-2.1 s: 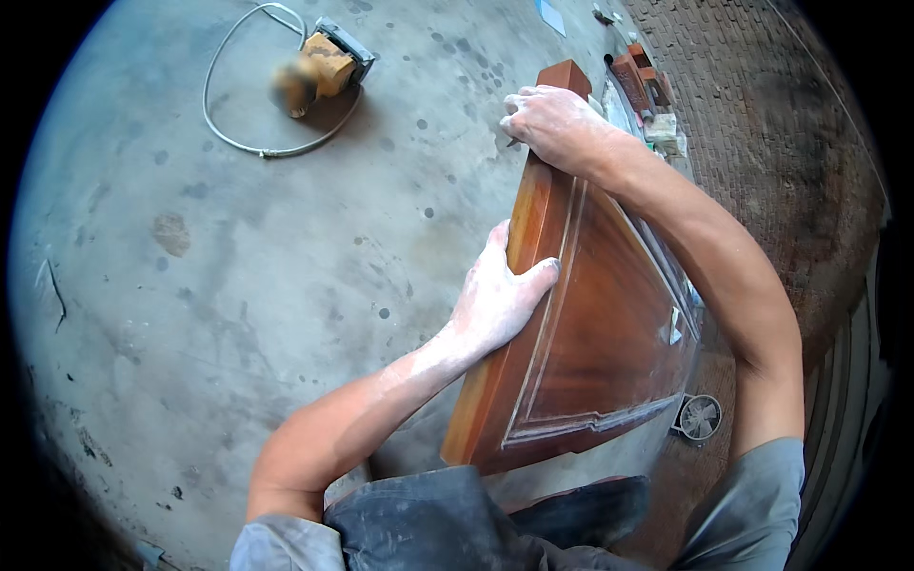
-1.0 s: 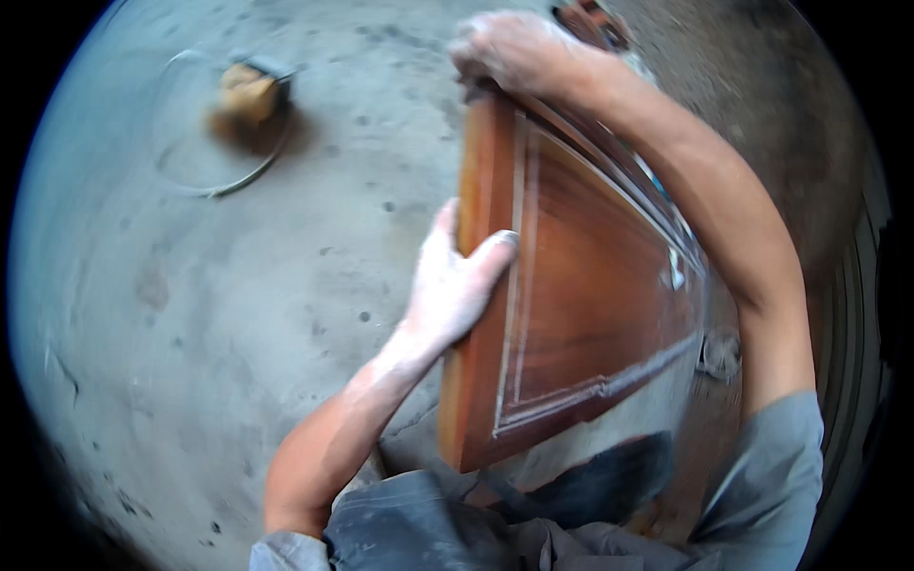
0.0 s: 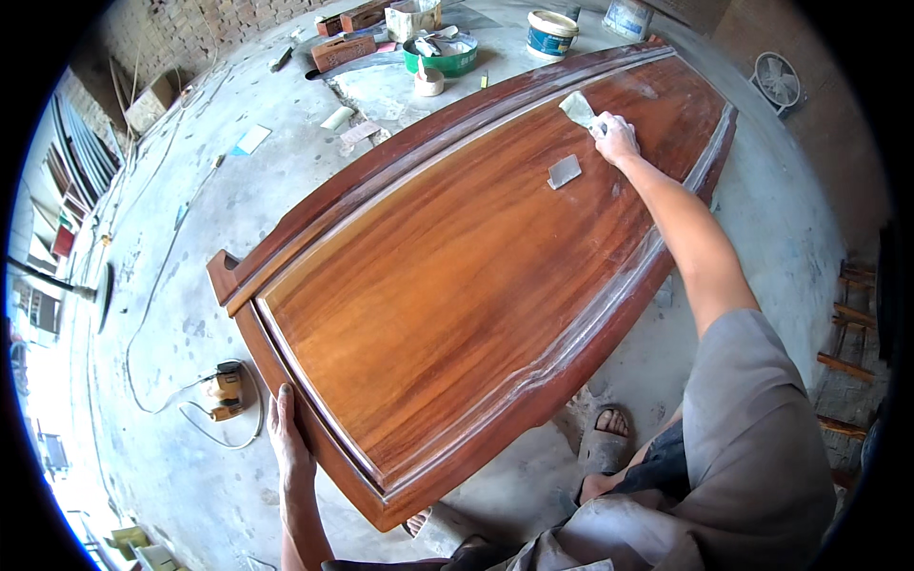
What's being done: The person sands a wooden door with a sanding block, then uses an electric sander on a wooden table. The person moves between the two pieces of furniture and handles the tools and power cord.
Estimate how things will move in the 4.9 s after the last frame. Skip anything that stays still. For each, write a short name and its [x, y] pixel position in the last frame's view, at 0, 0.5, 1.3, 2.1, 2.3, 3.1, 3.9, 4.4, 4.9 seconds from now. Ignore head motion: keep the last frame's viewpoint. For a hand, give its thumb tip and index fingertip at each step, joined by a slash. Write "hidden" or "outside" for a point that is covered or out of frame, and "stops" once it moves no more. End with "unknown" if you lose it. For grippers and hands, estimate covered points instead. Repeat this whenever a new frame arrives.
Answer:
folded pale green sandpaper sheet: [580, 111] [434, 274] [441, 358] [404, 420] [302, 379] [302, 331] [353, 425] [283, 356] [299, 370]
left hand: [281, 390]/[290, 380] [439, 285]/[449, 282] [390, 337]/[409, 324] [388, 407]/[386, 353] [309, 390]/[283, 341] [309, 353]/[271, 313] [353, 438]/[324, 391] [281, 363]/[267, 326] [292, 374]/[283, 337]
right hand: [597, 130]/[599, 124] [480, 320]/[475, 312] [458, 311]/[452, 311] [414, 389]/[427, 406] [490, 248]/[484, 209] [603, 209]/[622, 191] stops

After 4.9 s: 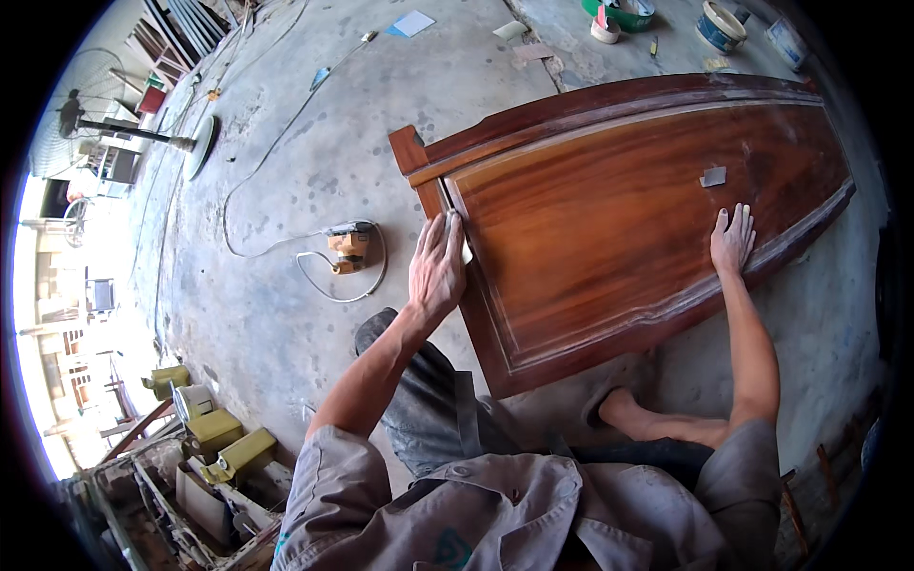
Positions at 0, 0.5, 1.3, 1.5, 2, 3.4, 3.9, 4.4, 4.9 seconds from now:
folded pale green sandpaper sheet: [466, 248] [471, 335] [464, 358] [470, 359] [481, 360] [514, 345] [506, 305] [453, 191] [468, 322]
left hand: [455, 250]/[458, 217] [459, 326]/[481, 296] [464, 364]/[495, 349] [456, 347]/[488, 333] [475, 344]/[500, 323] [501, 352]/[498, 312] [493, 315]/[488, 274] [450, 218]/[447, 183] [466, 329]/[495, 312]

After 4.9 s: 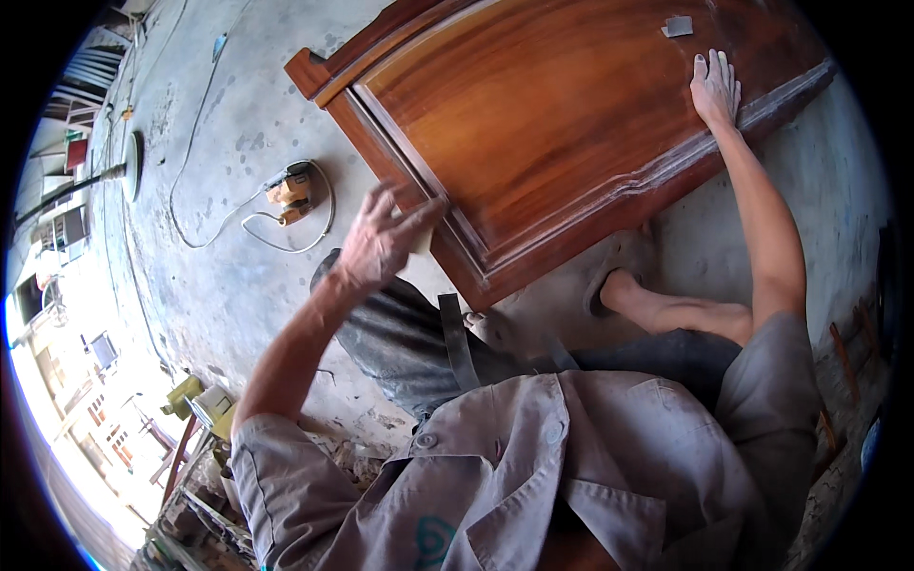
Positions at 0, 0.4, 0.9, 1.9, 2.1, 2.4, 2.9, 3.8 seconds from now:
folded pale green sandpaper sheet: [424, 237] [463, 301] [485, 300] [512, 272] [526, 263] [474, 310] [515, 296] [615, 227]
left hand: [426, 245]/[452, 217] [443, 296]/[481, 262] [475, 296]/[510, 260] [506, 279]/[533, 240] [510, 275]/[542, 236] [457, 323]/[494, 280] [504, 296]/[536, 257] [598, 233]/[637, 201]

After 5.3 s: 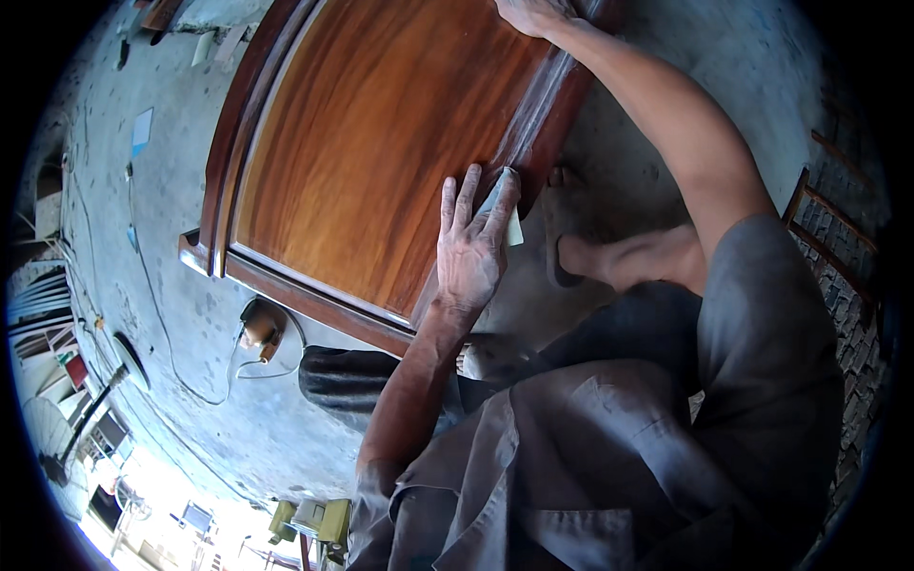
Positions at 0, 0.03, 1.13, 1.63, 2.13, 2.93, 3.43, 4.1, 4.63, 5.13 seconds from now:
folded pale green sandpaper sheet: [508, 217] [507, 223] [458, 276] [491, 224] [502, 212] [537, 154] [515, 208] [543, 156] [548, 179] [538, 125]
left hand: [486, 240]/[504, 192] [488, 231]/[507, 183] [449, 295]/[463, 250] [482, 240]/[497, 186] [499, 228]/[513, 173] [527, 172]/[538, 121] [505, 225]/[515, 172] [527, 183]/[541, 129] [536, 193]/[547, 139] [532, 154]/[542, 103]

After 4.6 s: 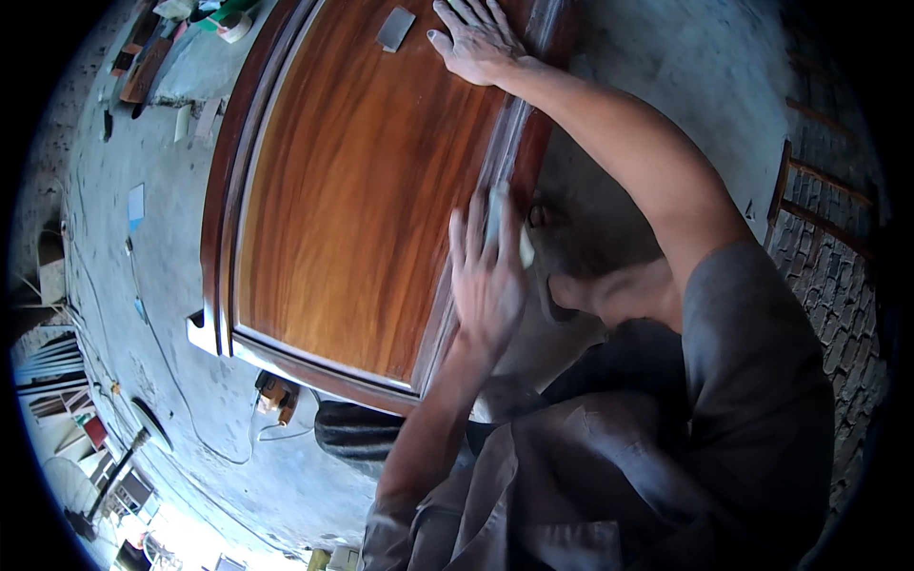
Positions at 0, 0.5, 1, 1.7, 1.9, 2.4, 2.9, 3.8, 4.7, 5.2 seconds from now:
folded pale green sandpaper sheet: [516, 233] [498, 179] [339, 356] [258, 350] [249, 318] [253, 290] [250, 318] [232, 256] [248, 392] [300, 358]
left hand: [507, 248]/[508, 194] [497, 208]/[497, 155] [357, 368]/[311, 353] [258, 359]/[241, 325] [250, 329]/[237, 290] [255, 313]/[239, 270] [252, 327]/[237, 287] [235, 265]/[225, 229] [248, 401]/[229, 396] [277, 370]/[273, 360]
right hand: [436, 34]/outside [421, 33]/[428, 0] [452, 26]/outside stops

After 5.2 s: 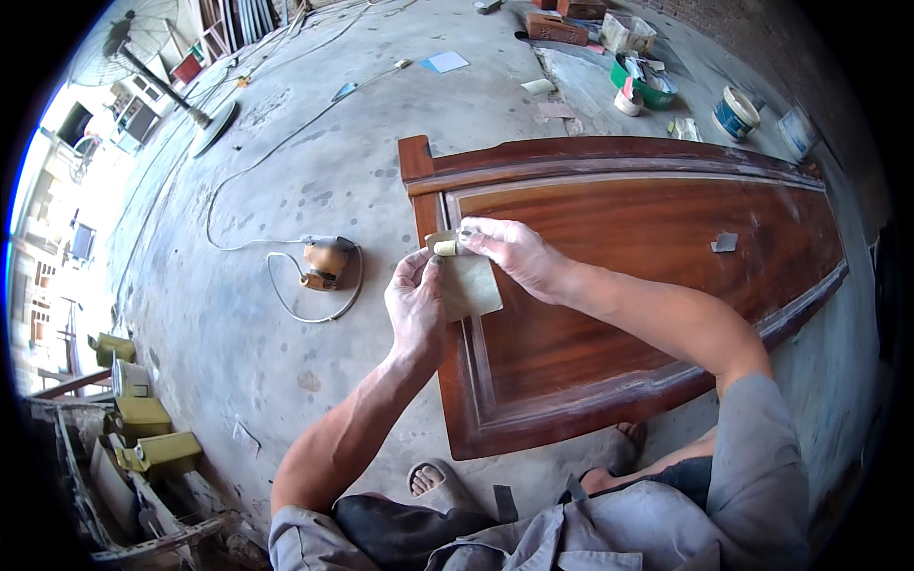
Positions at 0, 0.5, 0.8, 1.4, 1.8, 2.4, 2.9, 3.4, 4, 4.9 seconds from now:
folded pale green sandpaper sheet: [464, 280] [481, 259] [569, 179] [439, 199] [410, 194] [417, 197] [426, 205] [421, 195] [407, 195] [424, 221]
left hand: [436, 257]/[436, 249] [447, 246]/[454, 248] [456, 279]/[464, 287] [473, 291]/[474, 294] [471, 295]/[471, 292] [471, 294]/[472, 292] [468, 295]/[473, 294] stops
right hand: [462, 240]/[445, 234] [508, 263]/[463, 229] [591, 179]/[545, 163] [459, 196]/[412, 193] [409, 197]/[414, 198] [412, 192]/[414, 200] [428, 199]/[433, 204] [417, 184]/[429, 188] [405, 188]/[416, 190] [420, 212]/[435, 213]

